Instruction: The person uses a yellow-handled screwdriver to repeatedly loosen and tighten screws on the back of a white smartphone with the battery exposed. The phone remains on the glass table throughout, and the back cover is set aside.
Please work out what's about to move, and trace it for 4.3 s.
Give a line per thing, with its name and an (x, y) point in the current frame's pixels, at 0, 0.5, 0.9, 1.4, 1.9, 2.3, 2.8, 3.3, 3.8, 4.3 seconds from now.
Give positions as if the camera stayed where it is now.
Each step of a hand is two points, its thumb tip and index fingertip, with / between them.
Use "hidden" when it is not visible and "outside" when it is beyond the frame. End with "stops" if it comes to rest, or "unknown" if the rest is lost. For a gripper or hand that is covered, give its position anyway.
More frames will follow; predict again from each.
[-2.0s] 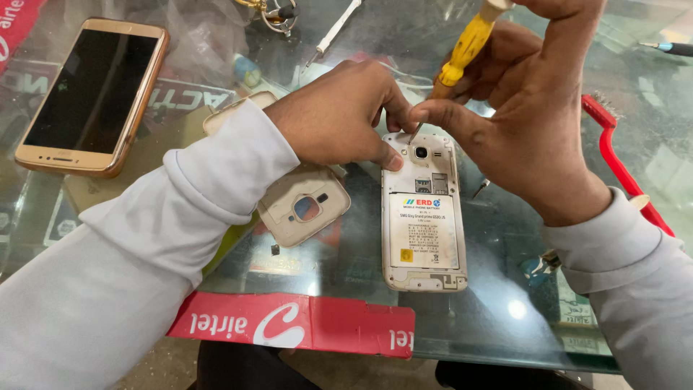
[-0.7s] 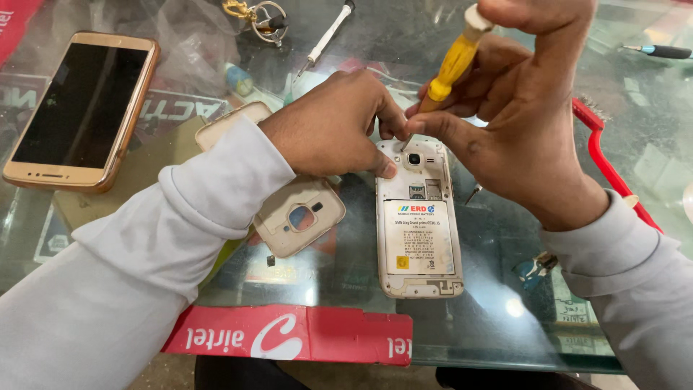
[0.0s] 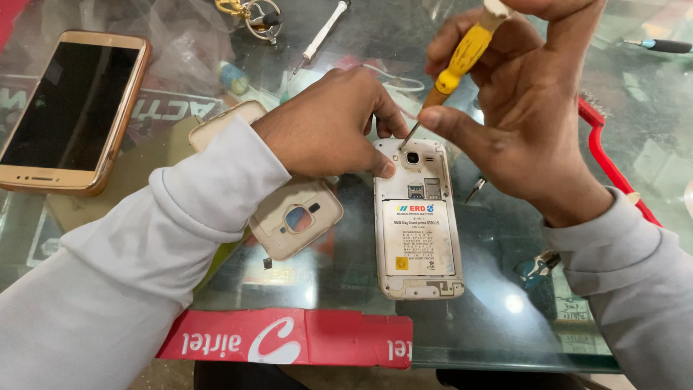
yellow-handled screwdriver: (456, 69) (448, 74) (456, 73) (450, 79) (447, 83) (450, 87) (441, 89) (436, 86) (509, 68) (532, 48)
left hand: (389, 176)/(398, 132) (390, 173)/(396, 133) (389, 174)/(397, 132) (385, 174)/(395, 135) (390, 174)/(399, 136) (387, 173)/(398, 135) (386, 175)/(392, 138) (386, 173)/(387, 137) (390, 170)/(402, 134) (231, 140)/(235, 116)
right hand: (422, 117)/outside (437, 119)/(500, 16) (419, 121)/(511, 24) (409, 126)/(500, 30) (414, 126)/(495, 46) (438, 119)/(507, 29) (427, 122)/(492, 46) (418, 116)/(480, 55) (470, 102)/(571, 26) (486, 69)/(513, 46)

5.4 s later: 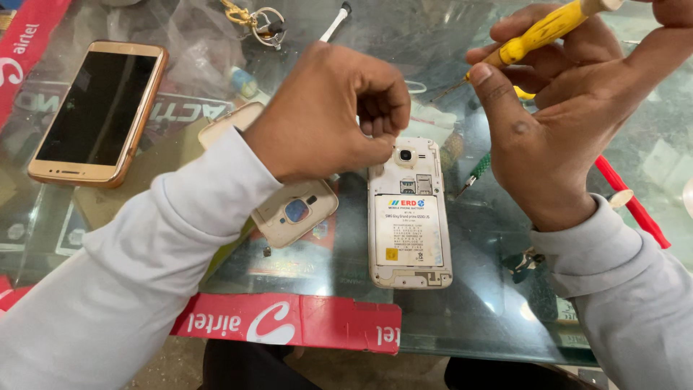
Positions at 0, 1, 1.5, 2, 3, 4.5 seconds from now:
left hand: (393, 139)/(393, 127) (410, 157)/(441, 135) (409, 163)/(441, 137) (411, 162)/(442, 137) (411, 164)/(417, 167) (398, 167)/(404, 174)

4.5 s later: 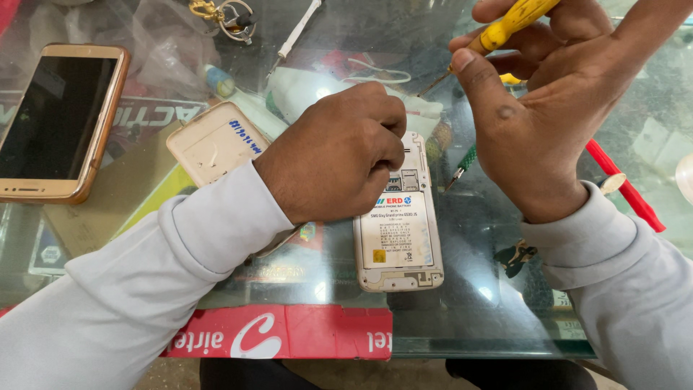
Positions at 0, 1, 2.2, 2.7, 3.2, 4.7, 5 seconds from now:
yellow-handled screwdriver: (505, 28) (501, 33) (455, 72) (440, 89) (444, 88) (440, 84) (437, 84)
left hand: (385, 162)/(391, 168) (384, 150)/(393, 149) (361, 139)/(385, 125) (364, 148)/(382, 129) (366, 147)/(383, 127) (368, 149)/(384, 129) (367, 146)/(392, 127)
right hand: (473, 54)/outside (469, 62)/outside (425, 104)/outside (413, 131)/(487, 21) (408, 135)/(488, 17) (407, 131)/(480, 15) (423, 138)/(492, 3)

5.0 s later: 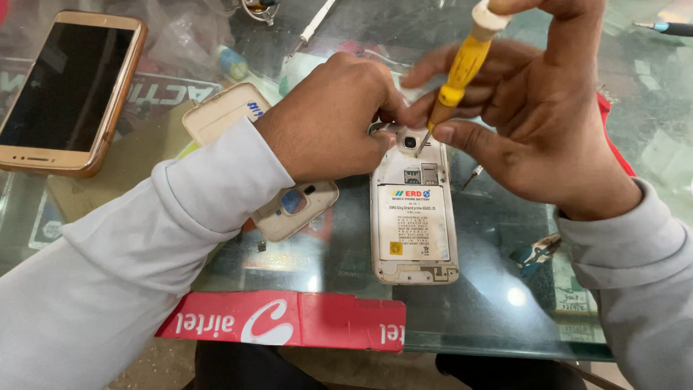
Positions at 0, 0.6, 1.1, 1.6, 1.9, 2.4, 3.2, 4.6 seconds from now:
yellow-handled screwdriver: (458, 80) (469, 76) (460, 80) (458, 79) (460, 79) (455, 82) (524, 53) (553, 42)
left hand: (380, 140)/(406, 122) (382, 140)/(397, 121) (386, 141)/(409, 119) (384, 142)/(398, 124) (383, 143)/(394, 122) (386, 142)/(400, 125) (386, 142)/(399, 123) (236, 143)/(228, 128)
right hand: (441, 133)/(520, 1) (429, 125)/(523, 8) (434, 129)/(505, 27) (423, 125)/(499, 21) (422, 130)/(499, 28) (439, 122)/(490, 26) (478, 86)/outside (505, 63)/(537, 41)

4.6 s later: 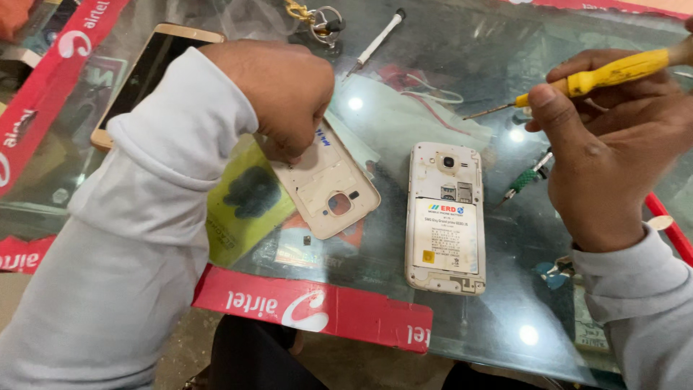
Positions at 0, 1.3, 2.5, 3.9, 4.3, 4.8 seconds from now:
yellow-handled screwdriver: (590, 81) (588, 78) (584, 77) (576, 73) stops
left hand: (280, 147)/(275, 134) (297, 154)/(290, 132) (430, 184)/(449, 173) (451, 202)/(463, 197) (449, 205)/(463, 196) (428, 198)/(465, 200)
right hand: (541, 97)/(574, 80) (548, 112)/(595, 75) (541, 114)/(662, 60) (537, 85)/outside (531, 83)/outside (531, 85)/outside

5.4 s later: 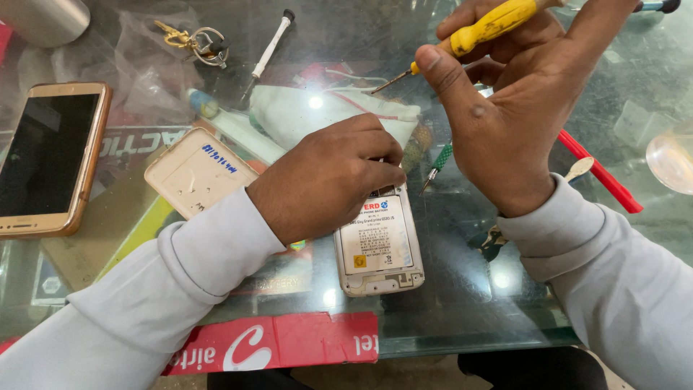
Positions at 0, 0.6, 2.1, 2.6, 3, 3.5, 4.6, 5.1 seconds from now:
yellow-handled screwdriver: (474, 35) (473, 36) (475, 34) (479, 25) (470, 22) (423, 49) (404, 76) (400, 86)
white smartphone with exposed battery: (375, 222) (375, 222) (375, 222) (374, 220) (359, 202) (353, 191) stops
left hand: (369, 189)/(398, 180) (367, 193)/(398, 185) (372, 187)/(395, 182) (384, 191)/(388, 176) (363, 178)/(360, 143) (356, 164)/(357, 131) stops
right hand: (434, 54)/outside (431, 55)/outside (437, 59)/outside (443, 39)/outside (447, 32)/outside (411, 98)/outside (385, 122)/(437, 1) (381, 126)/(426, 21)

